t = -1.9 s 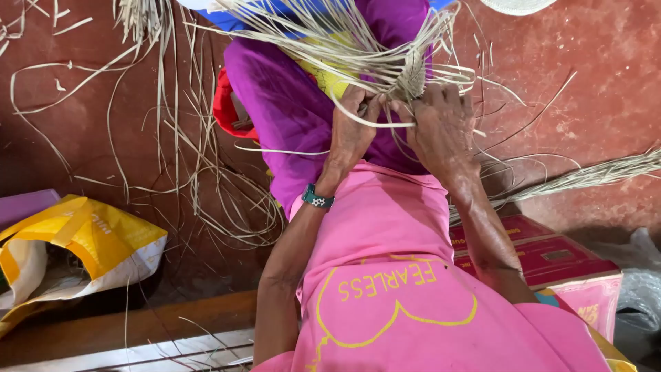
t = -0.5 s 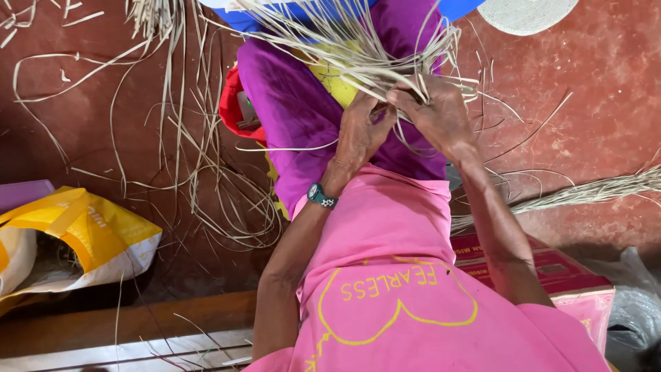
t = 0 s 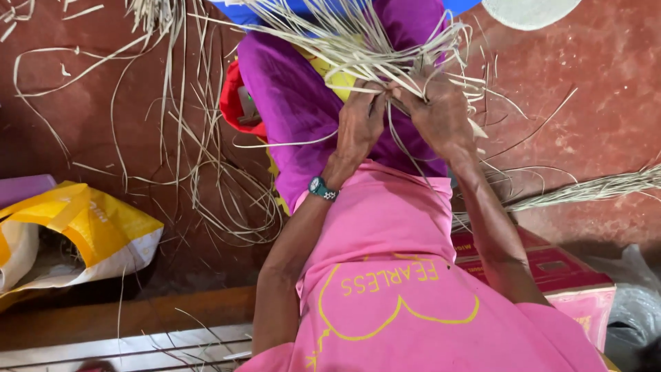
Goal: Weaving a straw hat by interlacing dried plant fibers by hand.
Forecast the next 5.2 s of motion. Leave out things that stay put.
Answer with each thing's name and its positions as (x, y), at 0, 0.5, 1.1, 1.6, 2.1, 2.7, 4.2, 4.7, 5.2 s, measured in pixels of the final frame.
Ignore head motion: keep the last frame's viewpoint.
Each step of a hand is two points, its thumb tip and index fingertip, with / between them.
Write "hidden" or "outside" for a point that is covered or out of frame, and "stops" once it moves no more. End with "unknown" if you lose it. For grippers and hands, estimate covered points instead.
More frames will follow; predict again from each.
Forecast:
left hand: (386, 93)/(389, 94) (383, 98)/(385, 90) (391, 97)/(389, 84) (388, 87)/(389, 99) (389, 91)/(390, 88) (405, 95)/(405, 96) (406, 95)/(407, 87) (407, 106)/(410, 86) (394, 96)/(400, 83)
right hand: (395, 92)/(391, 79) (390, 93)/(380, 75) (380, 92)/(395, 80) (409, 104)/(406, 111) (416, 139)/(413, 139) (417, 101)/(425, 88) (421, 100)/(422, 102) (409, 85)/(405, 102) (401, 90)/(396, 84)

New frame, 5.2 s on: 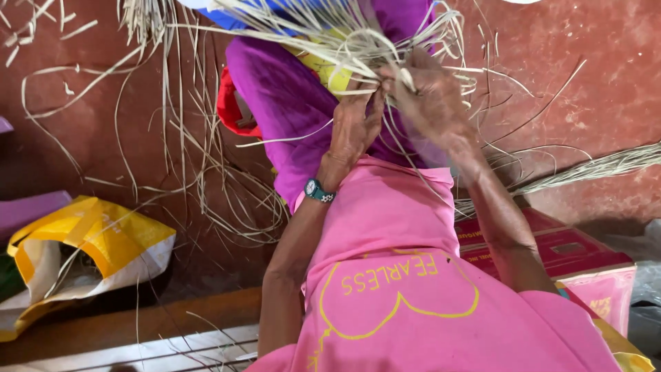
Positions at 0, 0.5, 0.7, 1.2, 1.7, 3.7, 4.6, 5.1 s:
partly woven straw hat with loose fibers: (401, 72) (401, 74) (401, 74) (406, 75) (413, 69) (416, 70) stops
left hand: (379, 91)/(384, 77) (381, 95)/(383, 71) (388, 90)/(385, 77) (386, 87)/(385, 89) (391, 80)/(372, 98) (401, 89)/(404, 75) (401, 90)/(395, 100) (392, 90)/(395, 84)
right hand: (385, 85)/(379, 79) (384, 87)/(390, 84) (384, 91)/(382, 86) (415, 105)/(406, 109) (500, 118)/(498, 136) (444, 90)/(423, 88) (397, 69)/(395, 78) (406, 117)/(412, 108)

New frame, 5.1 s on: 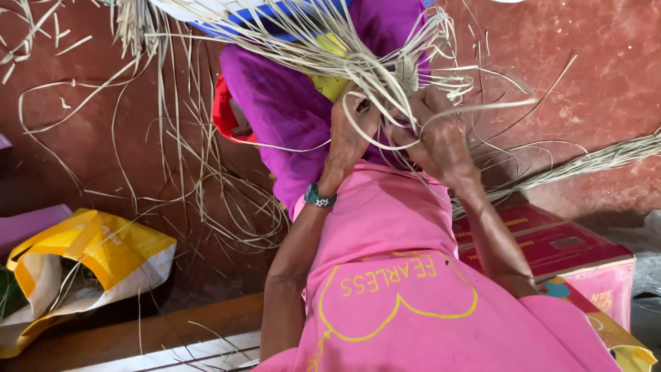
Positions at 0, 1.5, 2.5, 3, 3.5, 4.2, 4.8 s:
partly woven straw hat with loose fibers: (403, 76) (400, 80) (396, 87) (397, 80) (405, 77) (414, 95) (418, 92)
left hand: (382, 93)/(385, 87) (385, 96)/(383, 88) (386, 94)/(380, 80) (385, 82)/(382, 85) (395, 81)/(384, 91) (397, 99)/(383, 102) (400, 92)/(394, 99)
right hand: (396, 119)/(402, 110) (395, 103)/(401, 98) (383, 41)/(365, 28) (538, 57)/(544, 30) (504, 147)/(481, 134) (385, 129)/(403, 103) (392, 130)/(406, 100)

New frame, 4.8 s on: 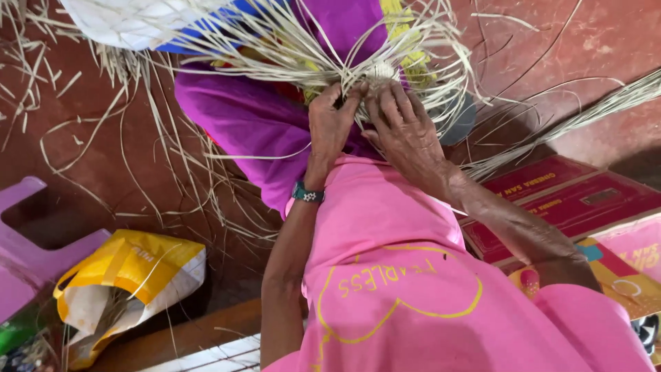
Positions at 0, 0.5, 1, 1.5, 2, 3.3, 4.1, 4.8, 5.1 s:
partly woven straw hat with loose fibers: (379, 83) (378, 86) (378, 75) (363, 63) (359, 53) (348, 45) (348, 49) (337, 56) (337, 59)
left hand: (360, 87)/(357, 94) (336, 75)/(341, 83) (219, 18)/(242, 37) (345, 83)/(341, 71) (333, 72)/(335, 71) (331, 61)/(308, 93) (332, 69)/(332, 68) (304, 72)/(300, 96) (313, 76)/(314, 80)
right hand: (359, 129)/(366, 95) (385, 134)/(369, 101) (371, 135)/(369, 97) (351, 118)/(352, 83) (357, 97)/(354, 60) (322, 42)/(322, 51) (321, 47)/(315, 44) (327, 58)/(314, 53) (330, 59)/(318, 53)

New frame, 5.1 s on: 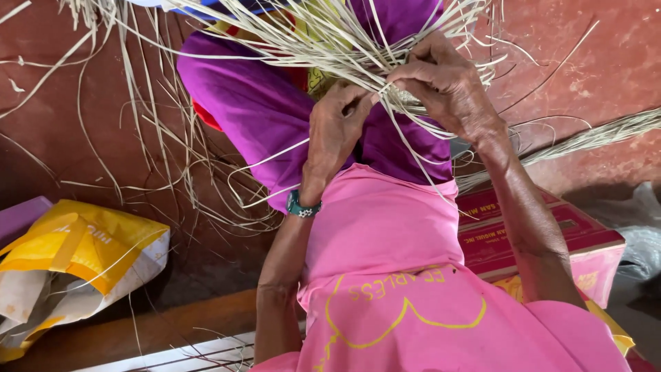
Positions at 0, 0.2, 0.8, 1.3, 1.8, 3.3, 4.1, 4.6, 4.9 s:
partly woven straw hat with loose fibers: (407, 85) (410, 85) (396, 73) (410, 81) (399, 83) (391, 86) (400, 87) stops
left hand: (377, 97)/(374, 99) (378, 103)/(377, 98) (372, 109)/(371, 105) (381, 109)/(383, 103) (373, 109)/(375, 105) (370, 111)/(374, 106) (378, 115)/(373, 120) (376, 116)/(376, 132) (376, 112)/(376, 122)
right hand: (397, 82)/(389, 74) (422, 56)/(407, 55) (338, 96)/(354, 103) (398, 125)/(396, 120) (381, 122)/(387, 124) (369, 106)/(371, 101) (378, 124)/(379, 115) (385, 116)/(400, 115) (388, 121)/(391, 118)

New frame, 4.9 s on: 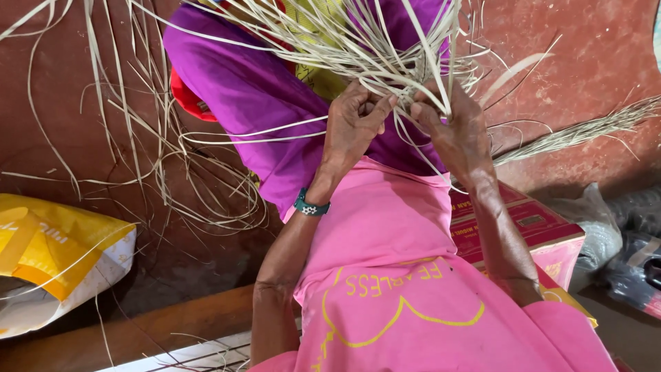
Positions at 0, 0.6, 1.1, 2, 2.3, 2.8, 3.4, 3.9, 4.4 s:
partly woven straw hat with loose fibers: (421, 70) (422, 71) (412, 70) (423, 75) (421, 79) (422, 77) (421, 78) (423, 80) (427, 83)
left hand: (393, 96)/(391, 107) (393, 98)/(394, 107) (390, 104)/(388, 104) (396, 95)/(393, 93) (399, 100)/(400, 91) (399, 107)/(403, 99) (397, 97)/(400, 96) (397, 97)/(395, 95) (407, 92)/(400, 93)
right hand: (406, 106)/(408, 103) (400, 109)/(408, 105) (382, 119)/(389, 106) (394, 119)/(402, 121) (448, 127)/(449, 138) (419, 93)/(410, 90) (401, 126)/(401, 119) (411, 127)/(416, 105) (413, 122)/(421, 120)

